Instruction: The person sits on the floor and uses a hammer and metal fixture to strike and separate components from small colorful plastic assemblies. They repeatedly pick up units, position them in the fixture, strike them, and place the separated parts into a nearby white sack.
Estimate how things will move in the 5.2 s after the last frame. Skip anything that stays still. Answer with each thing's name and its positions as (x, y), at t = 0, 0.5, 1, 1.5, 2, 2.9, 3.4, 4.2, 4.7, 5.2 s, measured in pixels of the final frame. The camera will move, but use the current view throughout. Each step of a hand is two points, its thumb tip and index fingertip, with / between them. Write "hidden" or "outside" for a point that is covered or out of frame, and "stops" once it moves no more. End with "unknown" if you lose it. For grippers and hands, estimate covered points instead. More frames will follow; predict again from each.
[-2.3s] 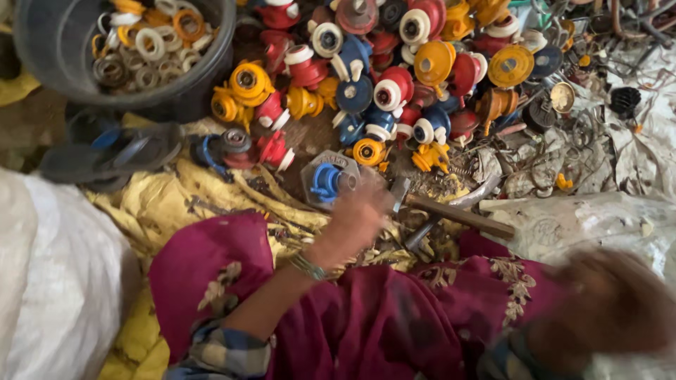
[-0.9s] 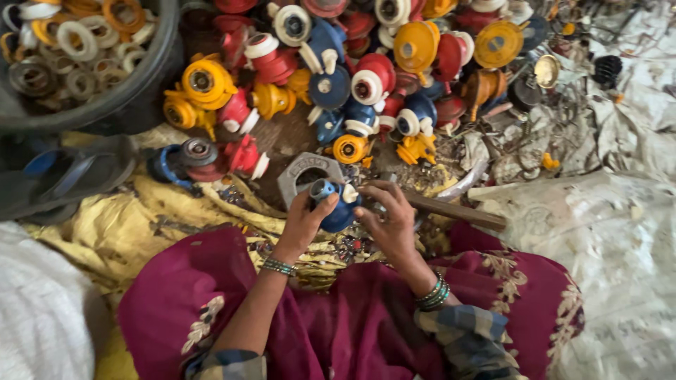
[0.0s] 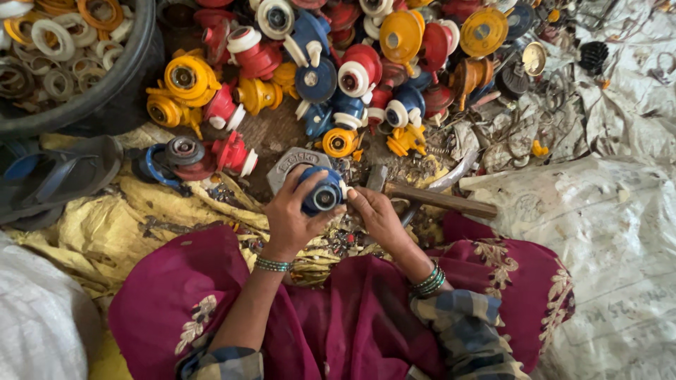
blue gas regulator with white knob: (321, 193) (325, 195) (283, 173) (283, 173) (287, 178) (281, 182) (280, 189) (272, 184) stops
wooden-handled hammer: (428, 197) (428, 197) (428, 197) (428, 197) (434, 195) (435, 176) (415, 177) stops
long curved metal blade: (439, 185) (439, 185) (439, 185) (439, 185) (439, 185) (439, 185) (454, 199) (460, 123) (277, 152) (280, 132)
left hand: (347, 209)/(323, 172) (345, 202)/(325, 173) (305, 184)/(279, 157) (304, 183)/(279, 156) (302, 183)/(278, 161) (295, 195)/(267, 157) (301, 199)/(269, 167) (292, 197)/(260, 161) (290, 201)/(256, 169) (293, 204)/(254, 165)
right hand: (353, 192)/(348, 206) (352, 193)/(349, 207) (427, 99)/(425, 90) (419, 91)/(426, 72) (436, 196)/(438, 188) (449, 156)/(457, 146) (456, 158)/(457, 159) (417, 195)/(427, 179) (318, 213)/(326, 191) (330, 211)/(336, 190)

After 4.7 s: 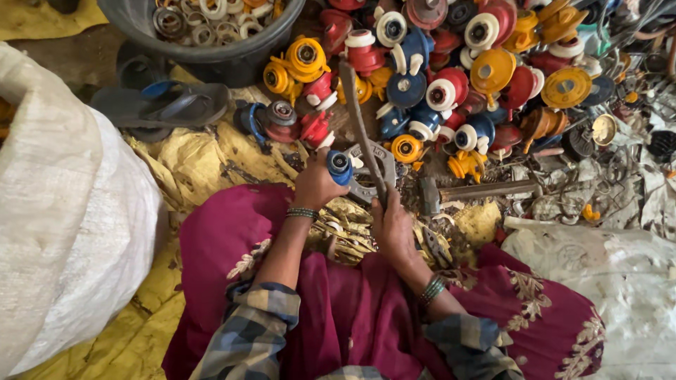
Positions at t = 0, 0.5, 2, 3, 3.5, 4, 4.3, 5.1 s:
long curved metal blade: (362, 135) (375, 117) (370, 170) (565, 115) (421, 111) (392, 147) (585, 121) (451, 138)
right hand: (375, 203)/(387, 185) (389, 202)/(399, 185) (378, 202)/(387, 195) (437, 206)/(434, 196) (405, 189)/(406, 189) (382, 198)/(391, 197) (443, 204)/(434, 200) (394, 209)/(398, 205)

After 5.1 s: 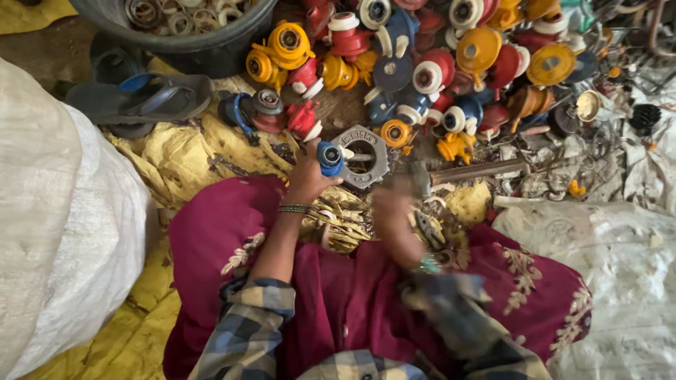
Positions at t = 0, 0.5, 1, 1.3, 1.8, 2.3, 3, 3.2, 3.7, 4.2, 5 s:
long curved metal blade: (436, 120) (387, 130) (347, 143) (599, 190) (455, 83) (387, 101) (452, 89) (596, 146) (563, 94) (385, 114) (358, 166)
right hand: (383, 194)/(387, 190) (385, 195)/(387, 201) (365, 195)/(375, 196) (458, 198)/(444, 184) (416, 185)/(409, 179) (390, 176)/(385, 184) (423, 172)/(407, 179) (445, 184)/(424, 178) (442, 174)/(430, 178) (383, 186)/(390, 185) (363, 186)/(371, 184)

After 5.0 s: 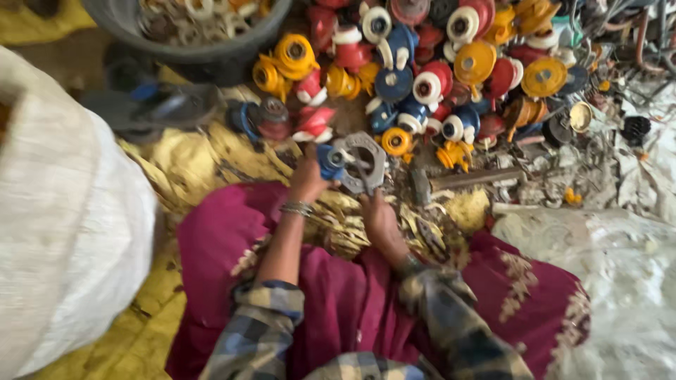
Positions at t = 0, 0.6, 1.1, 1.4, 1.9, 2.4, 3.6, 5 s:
long curved metal blade: (359, 171) (361, 170) (427, 132) (391, 114) (360, 174) (434, 129) (458, 109) (460, 117)
left hand: (337, 182)/(316, 146) (336, 182)/(315, 149) (340, 189)/(321, 153) (343, 192)/(324, 156) (338, 188)/(320, 155) (340, 190)/(322, 159) (338, 191)/(321, 155) (342, 187)/(320, 152)
right hand: (364, 191)/(371, 189) (368, 196)/(373, 193) (387, 198)/(383, 198) (385, 190)/(385, 190) (365, 203)/(372, 199) (392, 197)/(386, 193) (416, 204)/(402, 203) (403, 195)/(396, 195)

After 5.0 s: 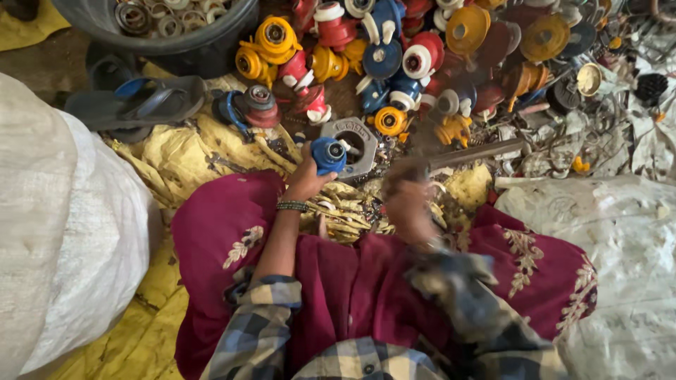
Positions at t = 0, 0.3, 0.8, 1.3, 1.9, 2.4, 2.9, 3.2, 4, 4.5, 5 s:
blue gas regulator with white knob: (328, 155) (326, 152) (322, 155) (327, 158) (319, 156) (312, 149) (309, 147) (310, 147) (310, 137) stops
long curved metal blade: (449, 95) (398, 111) (358, 133) (355, 127) (338, 130) (359, 135) (377, 135) (402, 139) (353, 151) (386, 146) (402, 148)
left hand: (336, 175)/(311, 141) (332, 169)/(310, 143) (339, 166)/(321, 151) (330, 172)/(317, 142) (308, 166)/(305, 145) (305, 165)/(294, 140) (298, 160)/(294, 142) (297, 156)/(294, 142) (305, 153)/(296, 132) (311, 154)/(300, 130) (310, 157)/(296, 135)
right hand: (395, 180)/(388, 180) (393, 176)/(387, 188) (367, 188)/(371, 195) (367, 189)/(370, 191) (360, 193)/(366, 192) (386, 187)/(382, 198) (388, 193)/(400, 180) (393, 192)/(404, 187) (392, 199)/(397, 189) (406, 204)/(408, 197) (399, 195)/(404, 186)

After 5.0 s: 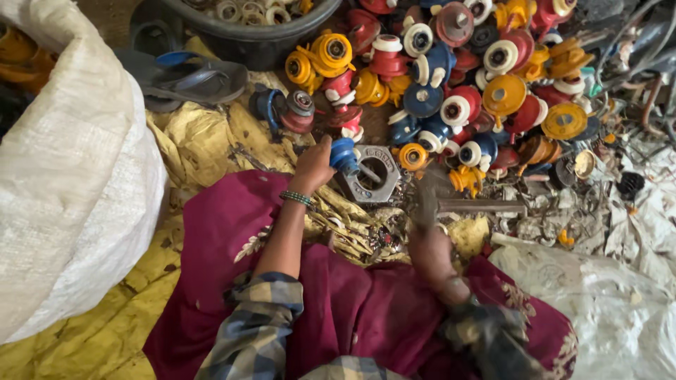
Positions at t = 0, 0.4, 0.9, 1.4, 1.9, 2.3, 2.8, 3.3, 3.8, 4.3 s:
long curved metal blade: (429, 188) (407, 159) (394, 172) (418, 160) (394, 174) (400, 181) (412, 191) (381, 195) (378, 193) (599, 180)
right hand: (415, 231)/(421, 224) (401, 224)/(416, 218) (414, 228)/(418, 227) (421, 228)/(432, 221) (409, 227)/(417, 221) (408, 229)/(418, 220) (410, 229)/(415, 226) (405, 241)/(413, 236) (407, 238)/(410, 238) (447, 243)/(450, 241)

